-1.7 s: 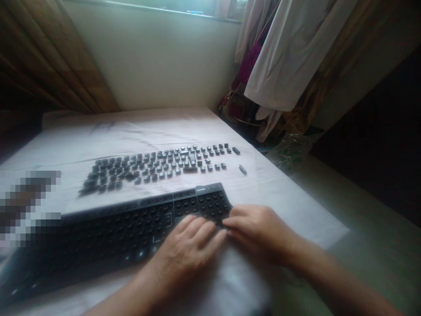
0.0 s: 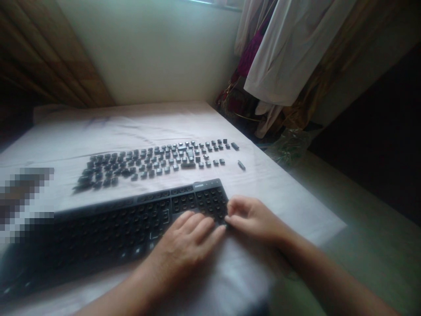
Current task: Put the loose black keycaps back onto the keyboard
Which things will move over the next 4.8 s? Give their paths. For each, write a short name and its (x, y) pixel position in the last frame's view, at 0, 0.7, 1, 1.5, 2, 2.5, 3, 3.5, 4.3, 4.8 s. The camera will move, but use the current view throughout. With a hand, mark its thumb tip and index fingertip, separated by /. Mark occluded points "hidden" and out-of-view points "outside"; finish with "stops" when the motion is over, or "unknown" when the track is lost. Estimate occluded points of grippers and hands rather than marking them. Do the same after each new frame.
long black keycap: (241, 165) (241, 165) (241, 165) (241, 165) (241, 165) (241, 165) (237, 164) (238, 163) (240, 199) (236, 208)
right hand: (229, 218)/(232, 220) (229, 219)/(231, 222) (230, 221)/(230, 223) (229, 221)/(230, 223) (228, 219)/(231, 221) (235, 192)/(241, 193) (238, 167)/(236, 165) (239, 169)/(234, 160) (239, 200)/(233, 195) (236, 220)/(227, 212)

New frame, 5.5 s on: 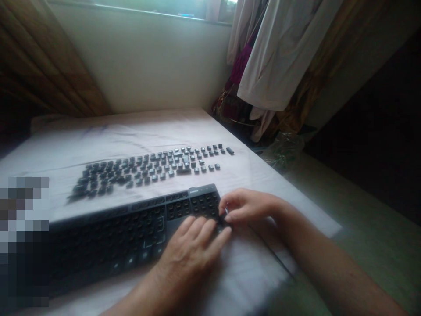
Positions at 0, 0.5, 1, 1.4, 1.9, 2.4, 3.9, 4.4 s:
right hand: (226, 224)/(221, 219) (225, 222)/(219, 216) (224, 222)/(221, 218) (224, 220)/(222, 218) (227, 219)/(225, 220) (226, 219)/(223, 219) (224, 218)/(223, 216) (223, 218)/(221, 209)

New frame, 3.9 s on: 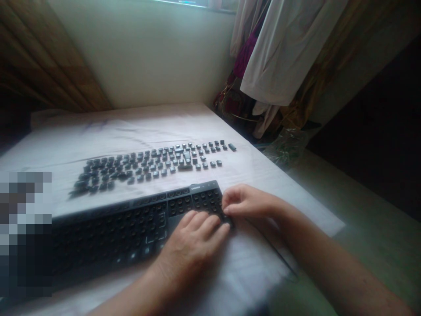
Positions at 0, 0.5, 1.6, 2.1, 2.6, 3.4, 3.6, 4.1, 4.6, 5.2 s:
black keyboard: (124, 233) (124, 233) (145, 233) (143, 225) (155, 210) (156, 215) stops
wide black keycap: hidden hidden (71, 195) (71, 195) (71, 195) (71, 195) (72, 194) (75, 196) (80, 193) (35, 186)
left hand: (219, 239)/(228, 227) (221, 239)/(228, 228) (55, 239)/(60, 217) (39, 233)/(46, 216) (57, 216)/(67, 204) (75, 192)/(75, 193) (76, 194)/(78, 195) (82, 193)/(84, 189) (84, 195)/(85, 191) (57, 197)/(58, 200)
right hand: (226, 214)/(225, 213) (225, 214)/(223, 206) (210, 196)/(209, 198) (213, 191)/(211, 189) (218, 178)/(219, 184) (127, 173)/(136, 179) (133, 173)/(139, 176) (127, 193)/(130, 193) (137, 190)/(139, 190) (134, 194)/(132, 195)

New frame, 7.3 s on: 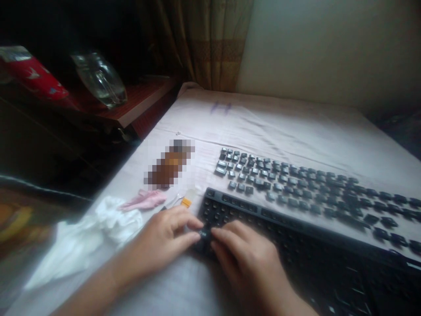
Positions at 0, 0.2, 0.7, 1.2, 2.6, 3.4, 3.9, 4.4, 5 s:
right hand: (220, 238)/(211, 234) (219, 237)/(210, 234) (221, 238)/(210, 234) (216, 247)/(210, 237) (219, 244)/(210, 240) (245, 216)/(236, 219) (233, 232)/(224, 234) (223, 235)/(222, 246) (268, 231)/(268, 247)

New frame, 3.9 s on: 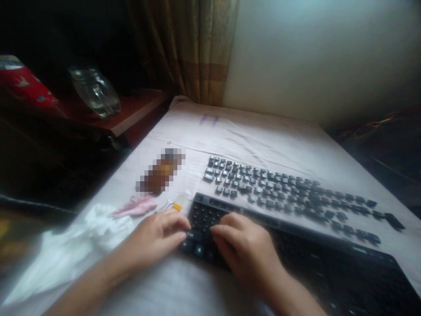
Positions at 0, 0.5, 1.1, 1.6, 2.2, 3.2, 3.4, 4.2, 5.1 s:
small orange brush: (175, 210) (175, 210) (175, 210) (175, 210) (167, 228) (230, 227) (244, 216) (236, 221) (224, 216)
left hand: (184, 234)/(189, 234) (183, 236)/(188, 236) (184, 233)/(189, 233) (158, 196)/(153, 207) (165, 231)/(156, 245) (185, 230)/(190, 228) (185, 231)/(190, 231) (185, 232)/(190, 231) (184, 232)/(185, 233)
right hand: (219, 232)/(211, 234) (210, 236)/(209, 246) (247, 227)/(248, 241) (210, 182)/(213, 195) (219, 228)/(207, 220) (219, 229)/(215, 238) (226, 223)/(220, 230) (224, 230)/(225, 244) (211, 221)/(206, 231)

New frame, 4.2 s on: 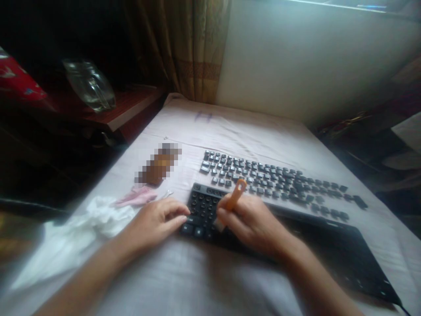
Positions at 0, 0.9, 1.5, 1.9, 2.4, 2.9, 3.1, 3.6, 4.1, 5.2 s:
small orange brush: (231, 204) (220, 200) (209, 195) (210, 195) (210, 199) (225, 191) (247, 188) (241, 200) (246, 202) (297, 203)
left hand: (185, 217)/(189, 217) (184, 218)/(184, 219) (183, 218)/(179, 219) (182, 218)/(177, 224) (182, 219)/(177, 226) (180, 221)/(174, 228) (180, 222)/(178, 226) (181, 222)/(188, 216) (181, 216)/(187, 214) unknown
right hand: (221, 211)/(222, 223) (209, 205)/(204, 214) (202, 196)/(192, 198) (204, 196)/(194, 199) (202, 199)/(190, 198) (216, 190)/(204, 188) (232, 190)/(224, 192) (227, 206)/(226, 220) (237, 205)/(236, 219) (283, 207)/(278, 216)

